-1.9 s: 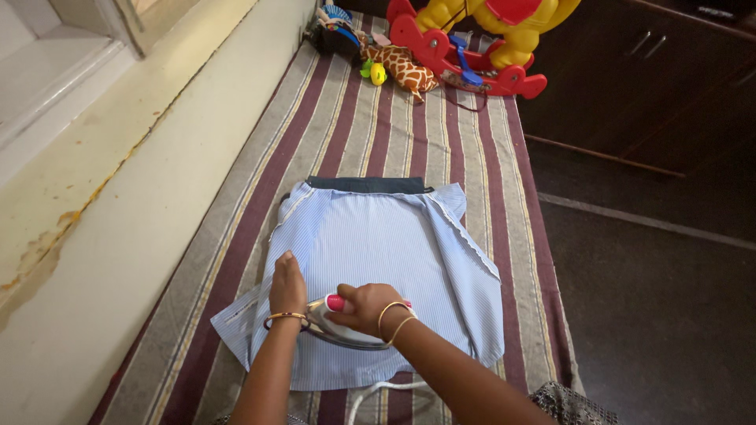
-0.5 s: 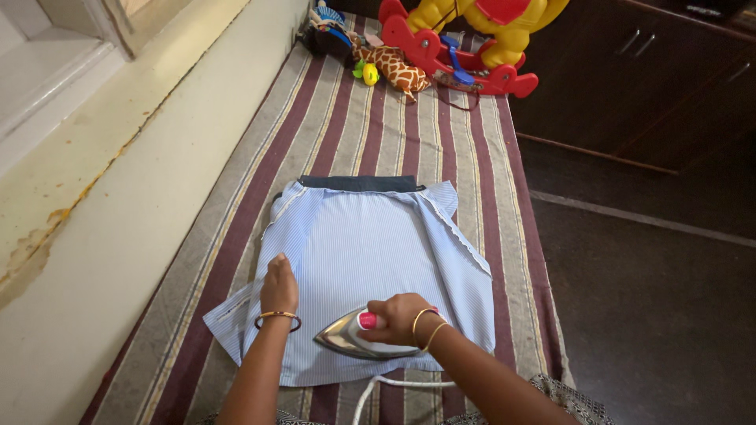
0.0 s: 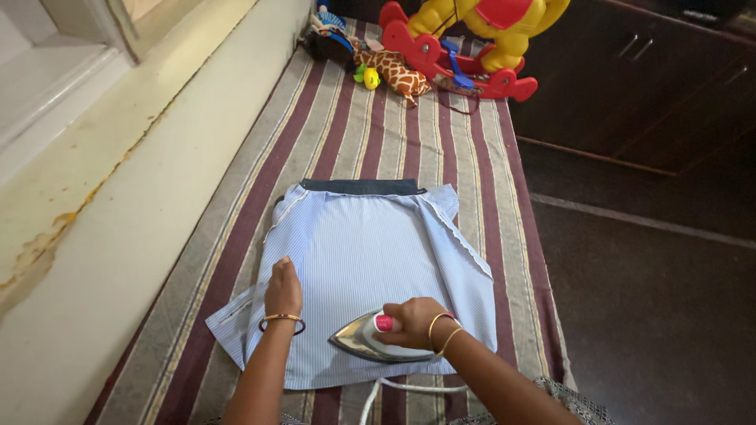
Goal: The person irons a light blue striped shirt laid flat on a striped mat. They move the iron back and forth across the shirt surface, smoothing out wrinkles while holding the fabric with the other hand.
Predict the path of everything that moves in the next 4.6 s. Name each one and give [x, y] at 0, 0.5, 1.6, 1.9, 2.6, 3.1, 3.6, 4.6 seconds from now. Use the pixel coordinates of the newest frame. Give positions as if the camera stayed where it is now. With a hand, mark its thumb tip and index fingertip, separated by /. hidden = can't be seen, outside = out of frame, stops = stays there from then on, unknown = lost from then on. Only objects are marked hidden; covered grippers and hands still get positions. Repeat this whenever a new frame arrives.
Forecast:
white and pink clothes iron: [385, 336] [386, 336] [352, 352] [356, 360] [376, 357] [389, 359] [387, 357] [378, 326]
left hand: [286, 259]/[285, 259] [290, 259]/[290, 258] [287, 270]/[287, 268] [286, 283]/[287, 282] [298, 287]/[297, 289] [303, 289]/[301, 289] [305, 288]/[303, 286] [319, 272]/[318, 273]
right hand: [378, 339]/[392, 322] [377, 338]/[394, 323] [328, 355]/[347, 333] [329, 362]/[352, 341] [359, 356]/[381, 342] [374, 355]/[397, 341] [375, 354]/[394, 339] [363, 314]/[383, 303]

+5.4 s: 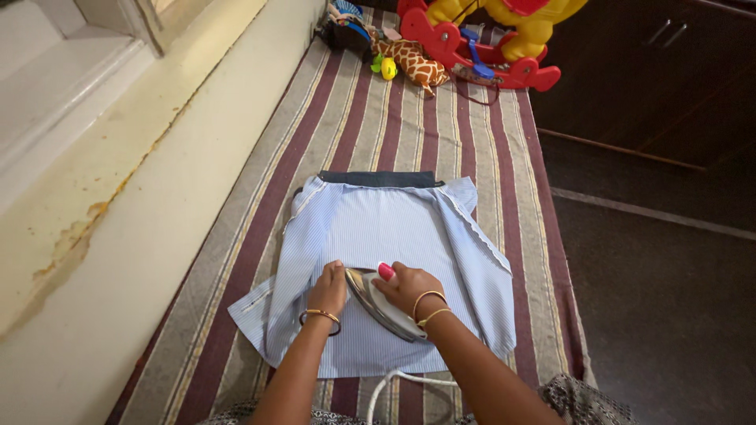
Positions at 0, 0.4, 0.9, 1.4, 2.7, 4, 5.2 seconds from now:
white and pink clothes iron: [390, 301] [388, 295] [388, 296] [393, 304] [406, 291] [408, 274] [431, 311]
right hand: [374, 282]/[396, 278] [373, 274]/[393, 271] [372, 274]/[393, 268] [379, 283]/[398, 278] [398, 265]/[416, 264] [401, 250]/[418, 251] [423, 285]/[441, 287]

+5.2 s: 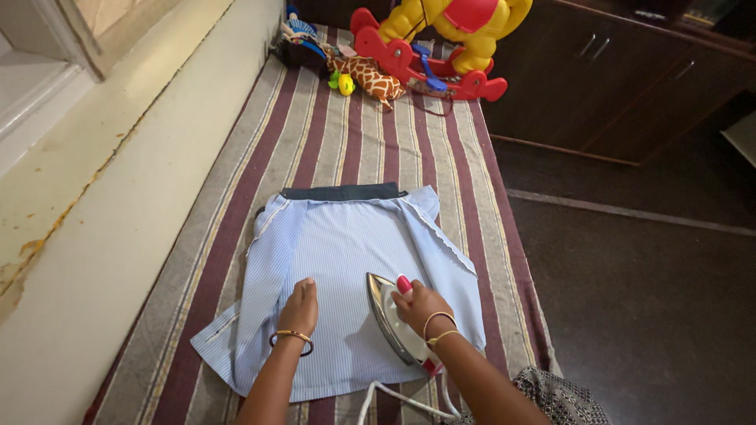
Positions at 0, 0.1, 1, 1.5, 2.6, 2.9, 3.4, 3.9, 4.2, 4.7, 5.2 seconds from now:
white and pink clothes iron: [403, 321] [403, 320] [402, 290] [403, 275] [401, 264] [400, 265] [404, 274] [407, 284] [408, 290] [408, 284] [403, 272]
right hand: [393, 296]/[411, 296] [394, 295]/[412, 296] [394, 262]/[412, 262] [394, 248]/[413, 249] [394, 235]/[413, 237] [394, 236]/[413, 238] [398, 243]/[417, 246] [401, 254]/[421, 254] [401, 258]/[421, 264] [400, 253]/[421, 256] [395, 242]/[415, 246]

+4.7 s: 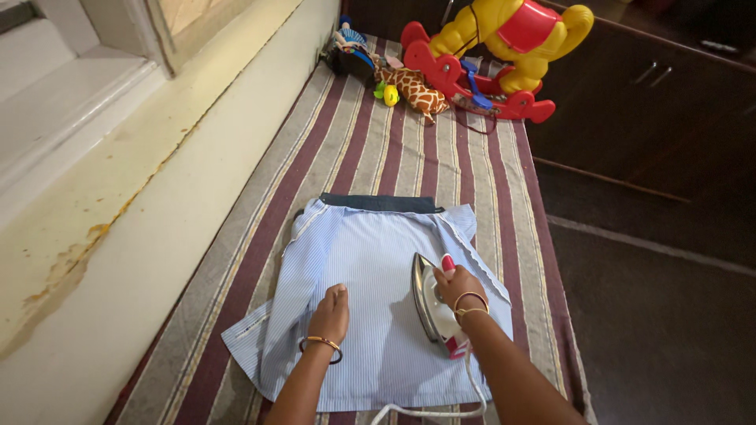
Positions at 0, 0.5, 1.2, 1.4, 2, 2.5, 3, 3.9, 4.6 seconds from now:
white and pink clothes iron: [439, 303] [435, 290] [433, 281] [432, 282] [425, 300] [421, 302] [418, 292] [412, 279] [409, 290]
right hand: [434, 271]/[454, 275] [430, 258]/[449, 264] [428, 249]/[447, 255] [427, 250]/[447, 257] [417, 271]/[435, 270] [413, 275]/[433, 276] [409, 263]/[429, 265] [403, 249]/[421, 252] [401, 265]/[419, 264]

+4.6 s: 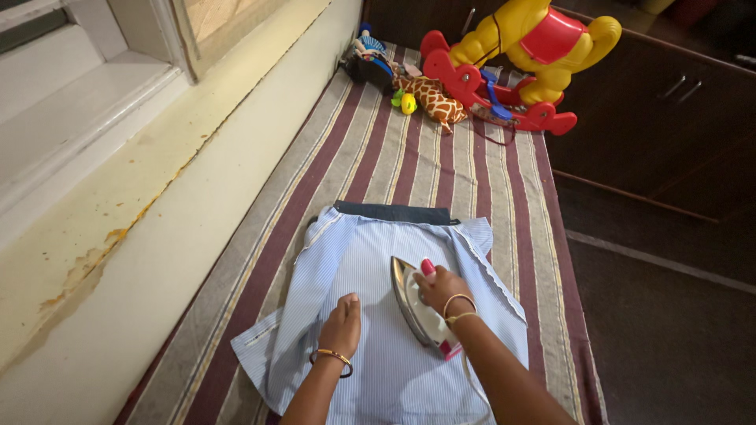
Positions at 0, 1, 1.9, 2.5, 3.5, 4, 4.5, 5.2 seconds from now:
white and pink clothes iron: [423, 305] [420, 329] [413, 314] [405, 296] [397, 277] [397, 282] [398, 301] [398, 304]
right hand: [415, 278]/[434, 277] [411, 306]/[429, 305] [405, 287]/[423, 289] [397, 267]/[415, 270] [388, 246]/[407, 249] [388, 254]/[407, 254] [388, 271]/[407, 272] [387, 274]/[408, 276]

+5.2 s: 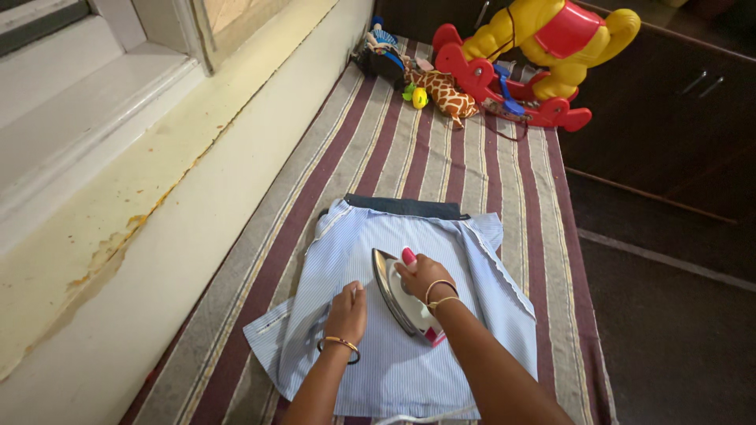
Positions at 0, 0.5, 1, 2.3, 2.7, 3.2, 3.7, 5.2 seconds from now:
white and pink clothes iron: [406, 295] [400, 282] [396, 271] [392, 254] [394, 257] [394, 266] [395, 281] [385, 273]
right hand: [396, 265]/[416, 268] [390, 253]/[409, 254] [386, 242]/[405, 243] [381, 220]/[399, 225] [381, 225]/[401, 229] [384, 236]/[403, 239] [385, 255]/[401, 256] [375, 243]/[392, 246]

